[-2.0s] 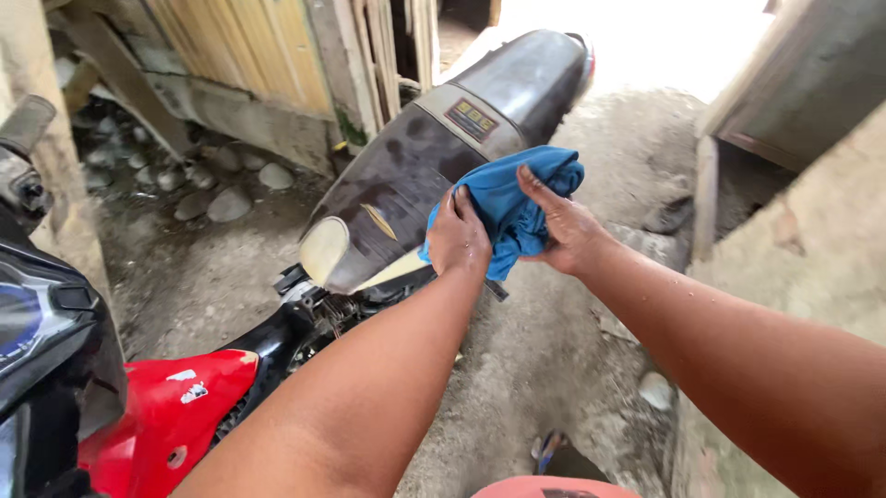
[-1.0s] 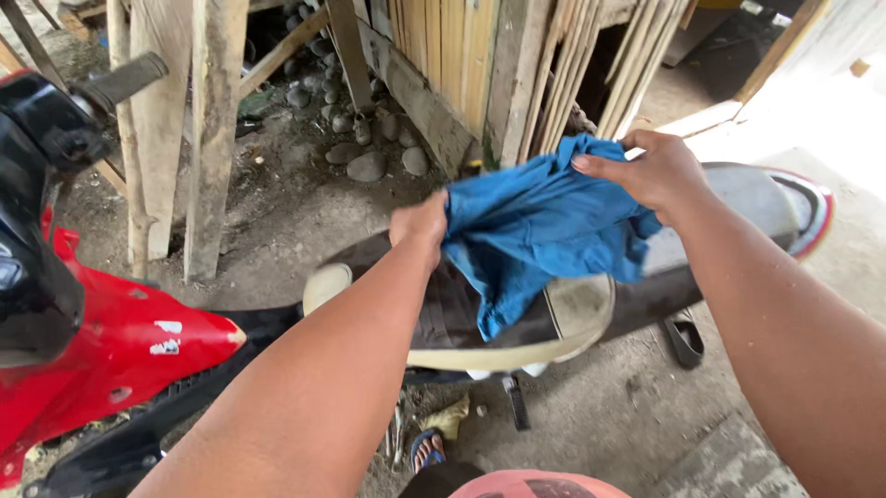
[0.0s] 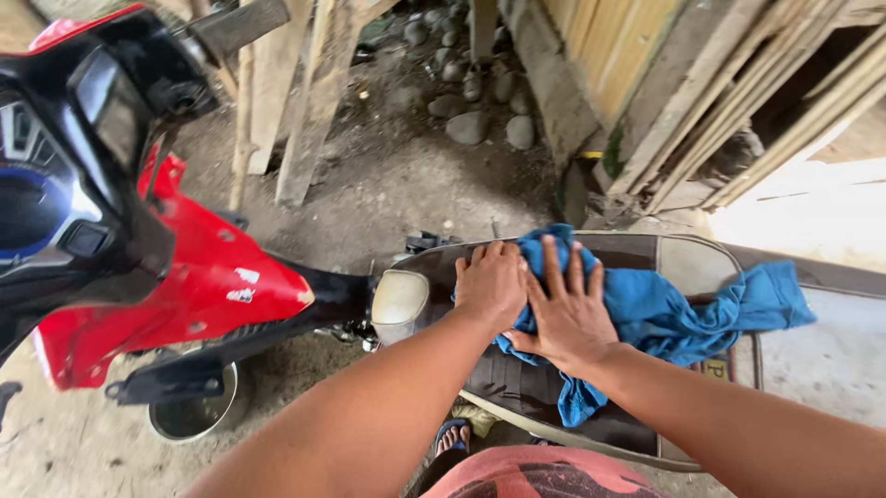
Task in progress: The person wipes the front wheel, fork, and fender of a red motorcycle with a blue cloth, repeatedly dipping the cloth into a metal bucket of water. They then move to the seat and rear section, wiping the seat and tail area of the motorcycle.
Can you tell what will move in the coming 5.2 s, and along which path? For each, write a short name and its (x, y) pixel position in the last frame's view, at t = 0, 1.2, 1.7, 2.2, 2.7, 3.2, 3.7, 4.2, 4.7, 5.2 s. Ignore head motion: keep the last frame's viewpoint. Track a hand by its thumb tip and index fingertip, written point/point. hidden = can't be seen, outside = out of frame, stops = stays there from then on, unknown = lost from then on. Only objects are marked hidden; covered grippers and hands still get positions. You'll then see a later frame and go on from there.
blue cloth: (644, 311) (639, 277) (511, 272) (603, 272) (832, 306) outside (864, 431) (717, 425) (719, 370) (709, 358)
left hand: (518, 265)/(511, 256) (474, 280)/(445, 250) (468, 329)/(431, 264) (546, 314)/(517, 252) (775, 361)/(786, 304) (821, 392)/outside (727, 385)/(789, 378) (618, 363)/(645, 362) (654, 302)/(654, 298) (639, 342)/(686, 301)
right hand: (507, 334)/(520, 256) (608, 242)/(625, 219) (461, 254)/(463, 235) (612, 242)/(618, 222) (853, 276)/(875, 252) outside (859, 450)/outside (681, 439)/(791, 474) (694, 361)/(825, 328) (645, 373)/(778, 310)

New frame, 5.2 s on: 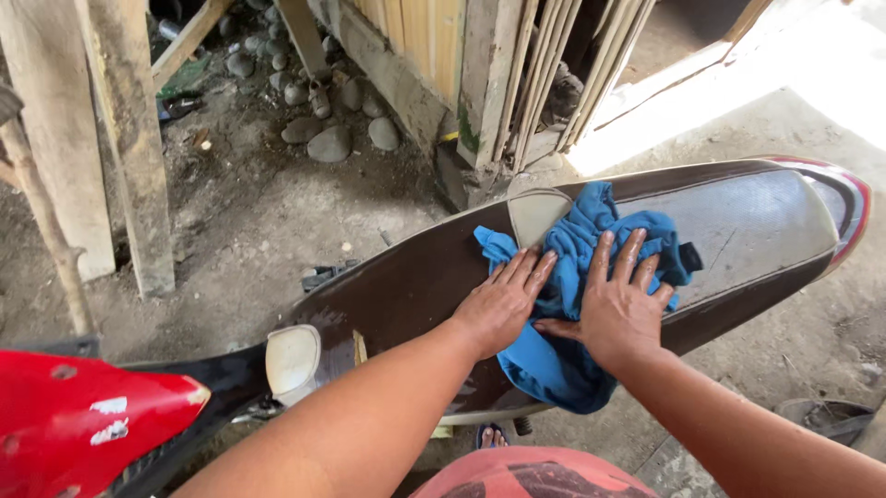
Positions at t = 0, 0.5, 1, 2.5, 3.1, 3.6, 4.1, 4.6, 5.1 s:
blue cloth: (579, 293) (431, 320) (388, 329) (432, 362) (419, 374) (378, 376) (391, 373) (357, 371) (387, 370)
left hand: (523, 302)/(544, 251) (344, 288)/(355, 271) (284, 294)/(289, 295) (350, 358)/(386, 314) (330, 378)/(374, 309) (338, 366)/(375, 302) (335, 360)/(371, 303) (331, 350)/(350, 296) (335, 364)/(351, 300)
right hand: (536, 328)/(612, 232) (373, 352)/(384, 265) (398, 316)/(429, 258) (438, 436)/(445, 441) (525, 392)/(522, 379) (420, 402)/(410, 386) (447, 390)/(432, 378) (377, 383)/(362, 372) (442, 394)/(429, 385)

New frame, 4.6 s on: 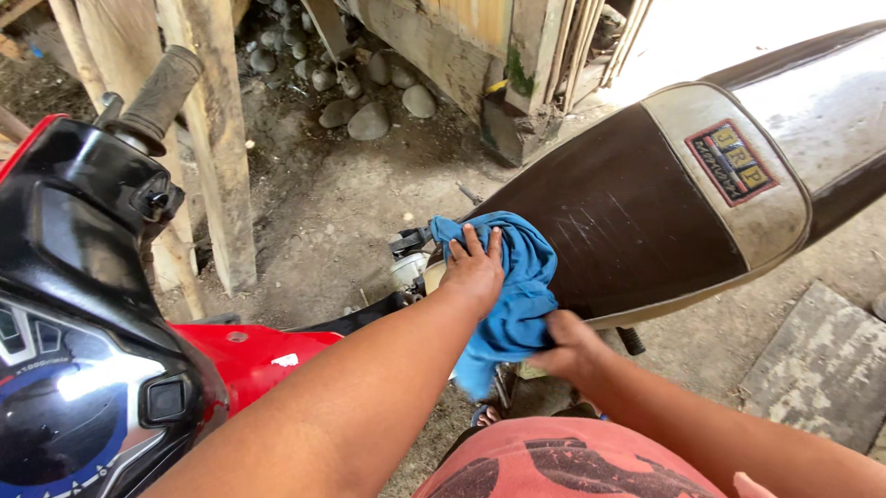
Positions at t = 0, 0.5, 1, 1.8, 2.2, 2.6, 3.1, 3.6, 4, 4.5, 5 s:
blue cloth: (509, 297) (537, 294) (577, 294) (770, 238) (867, 182) outside outside outside outside outside outside
left hand: (483, 281)/(491, 228) (496, 290)/(502, 227) (577, 305)/(567, 217) (796, 242)/(811, 153) (884, 184)/outside outside outside outside outside outside outside
right hand: (529, 307)/(511, 300) (587, 312)/(570, 307) (627, 305)/(610, 302) (790, 225)/(775, 220) outside/(884, 157) outside outside outside/(846, 20) (845, 38)/(798, 33) outside (841, 39)/(795, 35)

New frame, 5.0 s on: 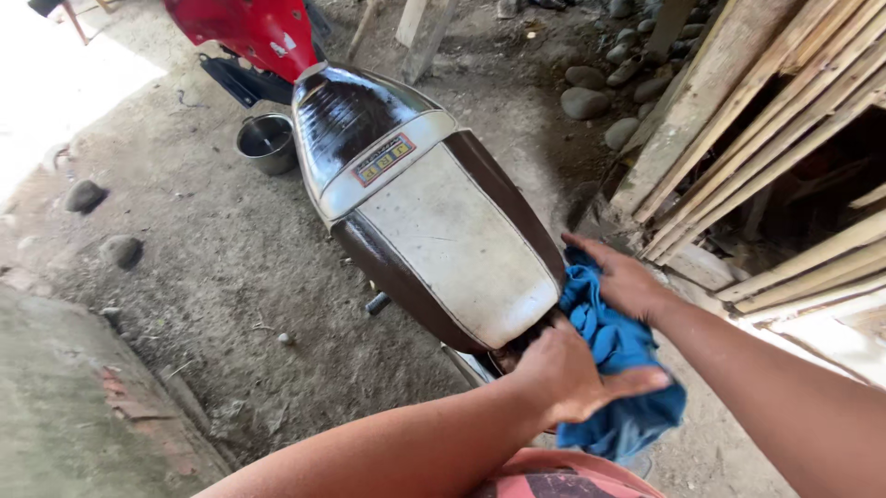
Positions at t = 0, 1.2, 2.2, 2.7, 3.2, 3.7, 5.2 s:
blue cloth: (616, 360) (595, 332) (609, 332) (593, 322) (581, 320) (584, 322) (547, 236)
left hand: (656, 392)/(556, 342) (593, 374)/(548, 346) (619, 356)/(565, 324) (599, 353)/(554, 327) (596, 353)/(552, 327) (595, 353)/(551, 333) (637, 285)/(615, 270)
right hand: (580, 281)/(570, 234) (590, 285)/(565, 256) (634, 325)/(594, 296) (577, 266)/(558, 294) (560, 274)/(554, 289) (563, 299)/(559, 320) (524, 185)/(514, 187)

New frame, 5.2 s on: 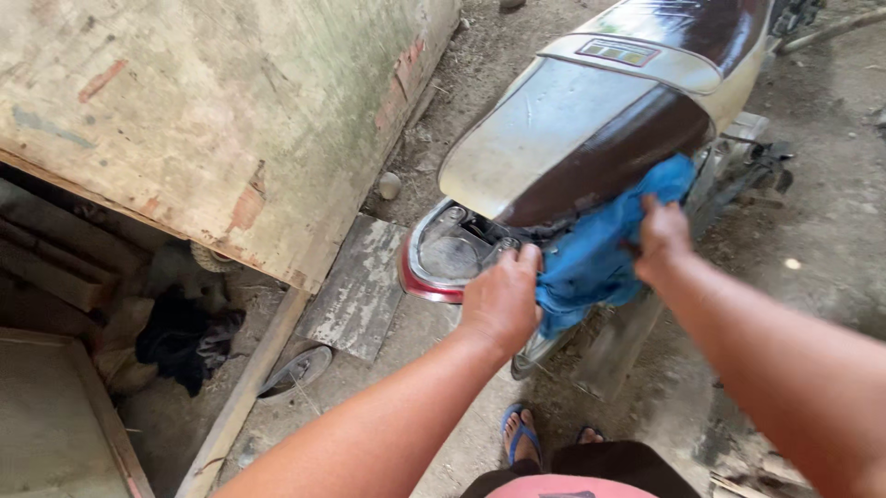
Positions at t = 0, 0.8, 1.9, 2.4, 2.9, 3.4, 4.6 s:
blue cloth: (602, 252) (598, 233) (619, 241) (624, 239) (614, 248) (602, 264) (648, 283)
brown and cream motorcycle seat: (609, 94) (609, 94) (609, 94) (609, 94) (609, 94) (609, 94) (603, 74)
left hand: (527, 295)/(532, 264) (568, 281)/(578, 257) (607, 249)/(621, 227) (627, 233)/(638, 211) (596, 242)/(599, 231) (597, 240)/(604, 231) (572, 159)/(575, 176)
right hand: (647, 196)/(648, 195) (584, 223)/(609, 209) (635, 182)/(645, 188) (645, 184)/(651, 184) (640, 212)/(645, 206) (619, 261)/(616, 253) (649, 246)/(650, 251)

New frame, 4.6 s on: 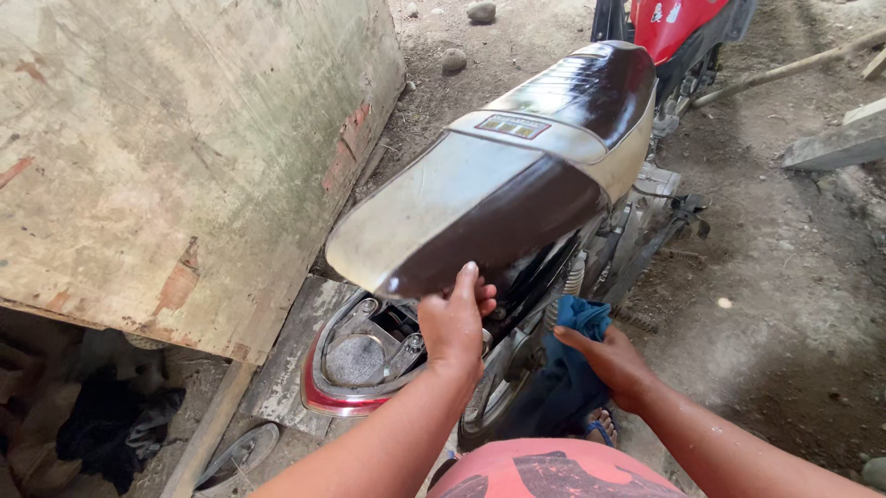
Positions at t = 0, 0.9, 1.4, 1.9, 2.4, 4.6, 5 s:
blue cloth: (568, 367) (520, 272) (461, 213) (467, 263) (436, 195) outside outside
brown and cream motorcycle seat: (505, 166) (447, 40) (427, 31) (431, 33) (419, 0) outside outside
left hand: (468, 263)/(477, 274) (431, 40)/(417, 70) (421, 31)/(416, 71) (419, 38)/(415, 73) outside/(413, 12) outside outside
right hand: (563, 331)/(569, 331) (494, 238)/(509, 215) (433, 139)/(447, 98) (459, 200)/(465, 199) outside/(426, 14) outside outside

